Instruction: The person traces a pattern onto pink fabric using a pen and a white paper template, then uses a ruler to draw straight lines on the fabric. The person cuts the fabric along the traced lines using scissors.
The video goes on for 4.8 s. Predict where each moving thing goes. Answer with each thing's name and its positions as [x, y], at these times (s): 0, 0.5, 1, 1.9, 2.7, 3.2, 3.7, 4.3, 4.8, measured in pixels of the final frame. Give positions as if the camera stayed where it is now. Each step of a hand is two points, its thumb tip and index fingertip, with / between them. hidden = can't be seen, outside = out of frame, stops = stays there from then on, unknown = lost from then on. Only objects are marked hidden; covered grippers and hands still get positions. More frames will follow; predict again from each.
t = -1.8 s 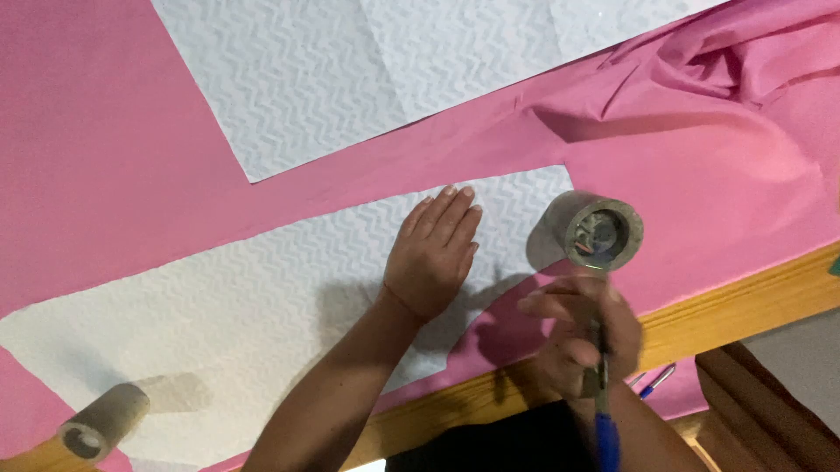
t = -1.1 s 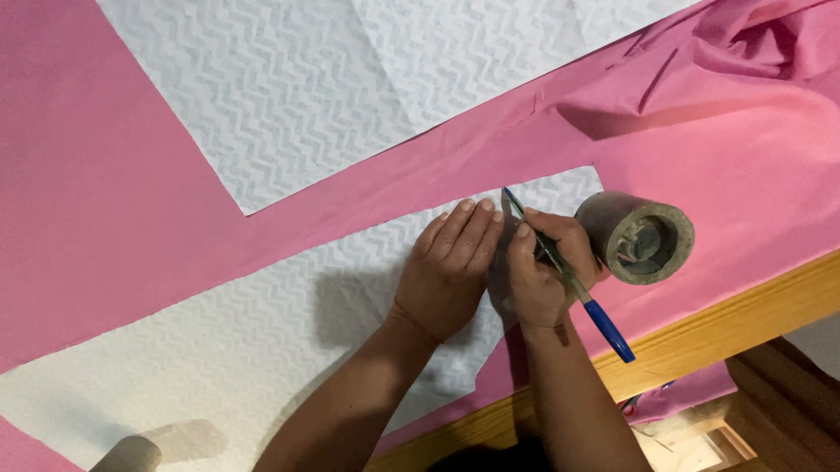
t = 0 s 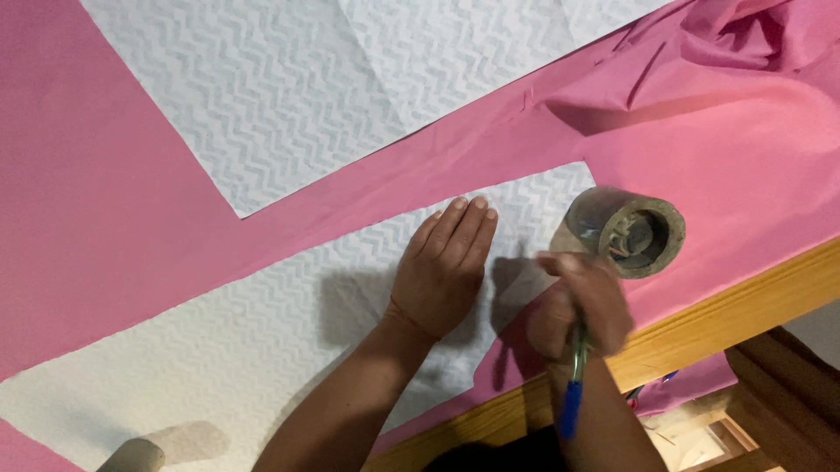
ballpoint pen with blue cap: [577, 354] [710, 282] [585, 338] [589, 263] [603, 246] [608, 244] [624, 241] [650, 237] [667, 237]
gray cylindrical weight with dark interior: [627, 231] [680, 254] [552, 304] [523, 308] stops
left hand: [481, 240]/[494, 213] [480, 243]/[494, 214] [485, 248]/[495, 214] [484, 225]/[508, 203] [494, 217]/[520, 196] stops
right hand: [551, 282]/[558, 260] [642, 243]/[716, 234] [516, 317]/[558, 306] [562, 223]/[562, 219] [539, 206]/[544, 199] [549, 202]/[548, 196] [563, 198]/[564, 198] [590, 191]/[592, 192] [611, 186]/[613, 190]

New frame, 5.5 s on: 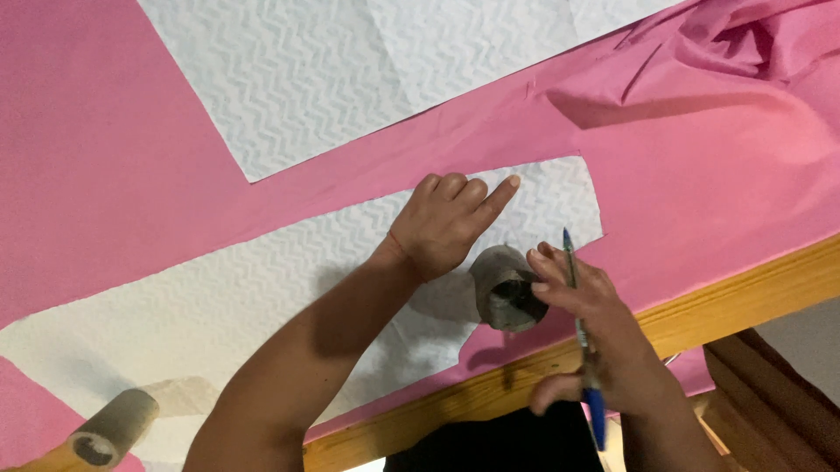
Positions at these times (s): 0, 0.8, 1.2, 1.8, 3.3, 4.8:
ballpoint pen with blue cap: [583, 338] [650, 263] [506, 296] [491, 288] [306, 295] [328, 291]
gray cylindrical weight with dark interior: [509, 290] [592, 217] [597, 208] stops
left hand: [474, 201]/[512, 179] [467, 200]/[511, 181] [481, 212]/[503, 189] [328, 302]/[280, 244] [274, 297]/[209, 259] [279, 296]/[214, 258]
right hand: [530, 415]/[537, 289] [570, 257]/[642, 231] [477, 283]/[487, 269] [461, 275]/[473, 262] [271, 268]/[280, 260] [296, 258]/[299, 255]

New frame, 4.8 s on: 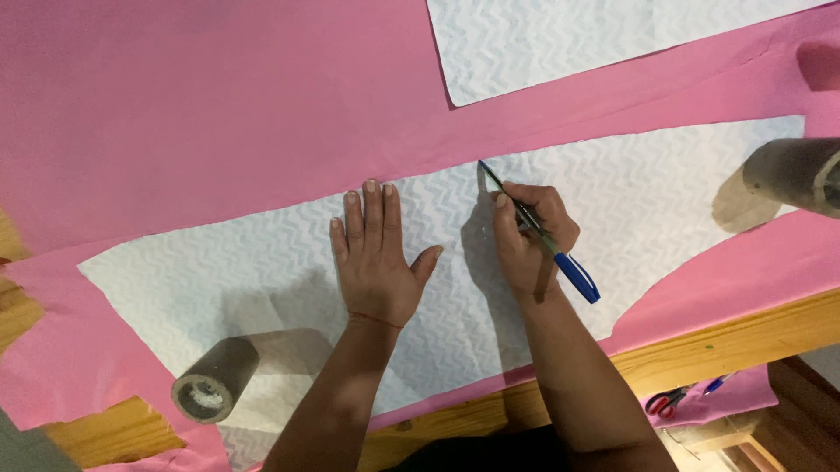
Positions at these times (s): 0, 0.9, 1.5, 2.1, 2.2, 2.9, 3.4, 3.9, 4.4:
ballpoint pen with blue cap: [538, 231] [567, 229] [590, 225] [611, 224] [617, 223] [641, 221] [661, 221] [687, 218] [710, 216]
right hand: [503, 192]/[505, 190] [534, 187]/[535, 188] [558, 185]/[559, 186] [583, 183]/[583, 183] [587, 180]/[587, 181] [615, 177]/[617, 179] [638, 176]/[637, 177] [663, 172]/[662, 172] [687, 169]/[685, 169]

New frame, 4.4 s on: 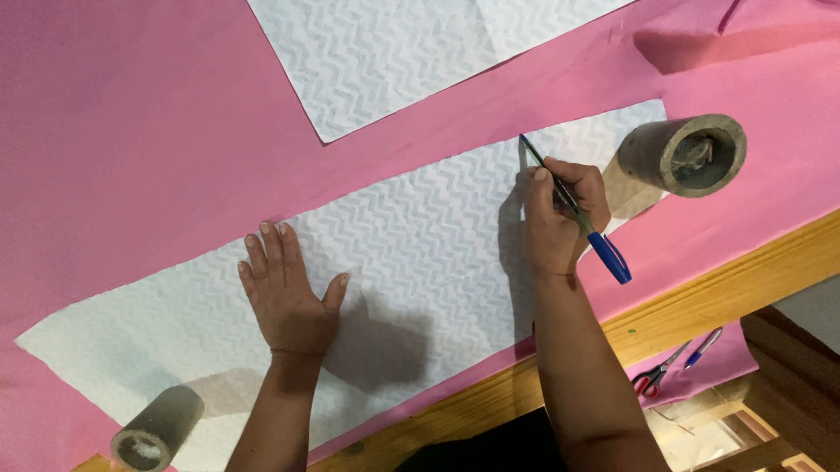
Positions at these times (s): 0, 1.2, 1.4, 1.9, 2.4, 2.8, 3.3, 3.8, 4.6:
ballpoint pen with blue cap: [575, 208] [614, 201] [614, 200] [590, 214] [380, 280] [365, 282] [360, 285] [369, 283] [136, 463]
gray cylindrical weight with white interior: [157, 431] [157, 431] [157, 431] [157, 431] [157, 431] [157, 431] [157, 431] [157, 431] [139, 441]
left hand: [350, 272]/[286, 228] [347, 273]/[284, 226] [347, 274]/[283, 227] [347, 271]/[281, 226] [352, 265]/[285, 224] [279, 467]/[233, 392] [126, 365]/[107, 336] [111, 374]/[53, 340] [113, 367]/[53, 333]
right hand: [545, 166]/[546, 166] [590, 155]/[590, 155] [591, 155]/[592, 154] [568, 171]/[572, 165] [357, 273]/[341, 249] [348, 275]/[333, 260] [342, 278]/[338, 255] [357, 281]/[341, 254] outside/[84, 463]

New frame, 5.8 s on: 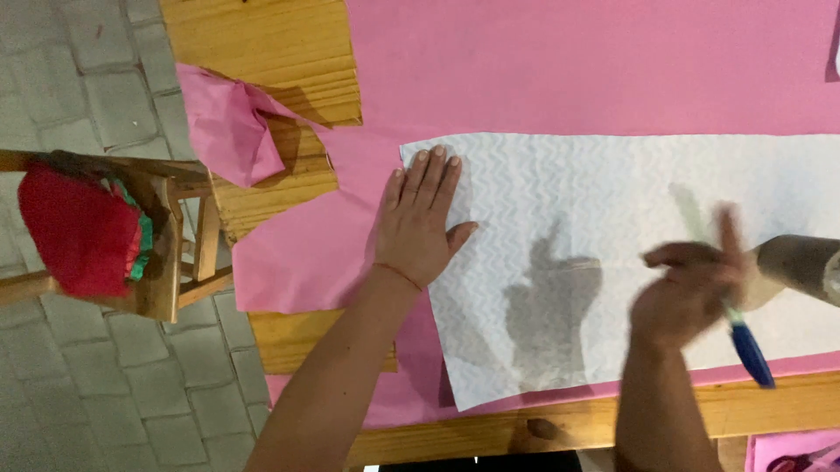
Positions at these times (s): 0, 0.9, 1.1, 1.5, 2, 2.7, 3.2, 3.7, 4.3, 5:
ballpoint pen with blue cap: [724, 295] [529, 195] [529, 194] [537, 197] [561, 200] [586, 204] [605, 204] [622, 207] [639, 209] [640, 205]
right hand: [731, 260]/[741, 224] [504, 161]/[509, 158] [505, 161]/[508, 158] [512, 163]/[516, 160] [535, 165]/[538, 162] [563, 168]/[566, 165] [583, 166]/[585, 166] [602, 169]/[603, 169] [620, 171]/[621, 172] [617, 168]/[618, 169]

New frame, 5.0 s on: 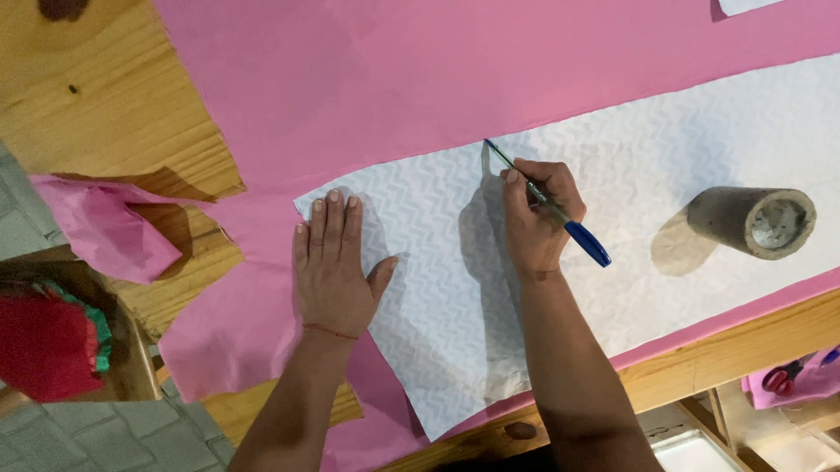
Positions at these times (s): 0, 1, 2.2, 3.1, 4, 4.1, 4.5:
ballpoint pen with blue cap: [547, 202] [587, 196] [616, 191] [646, 184] [663, 180] [662, 179] [673, 178]
right hand: [515, 169]/[518, 168] [558, 162]/[561, 161] [583, 155]/[584, 155] [615, 147]/[615, 148] [635, 143]/[635, 145] [636, 142]/[636, 143] [647, 141]/[647, 143]

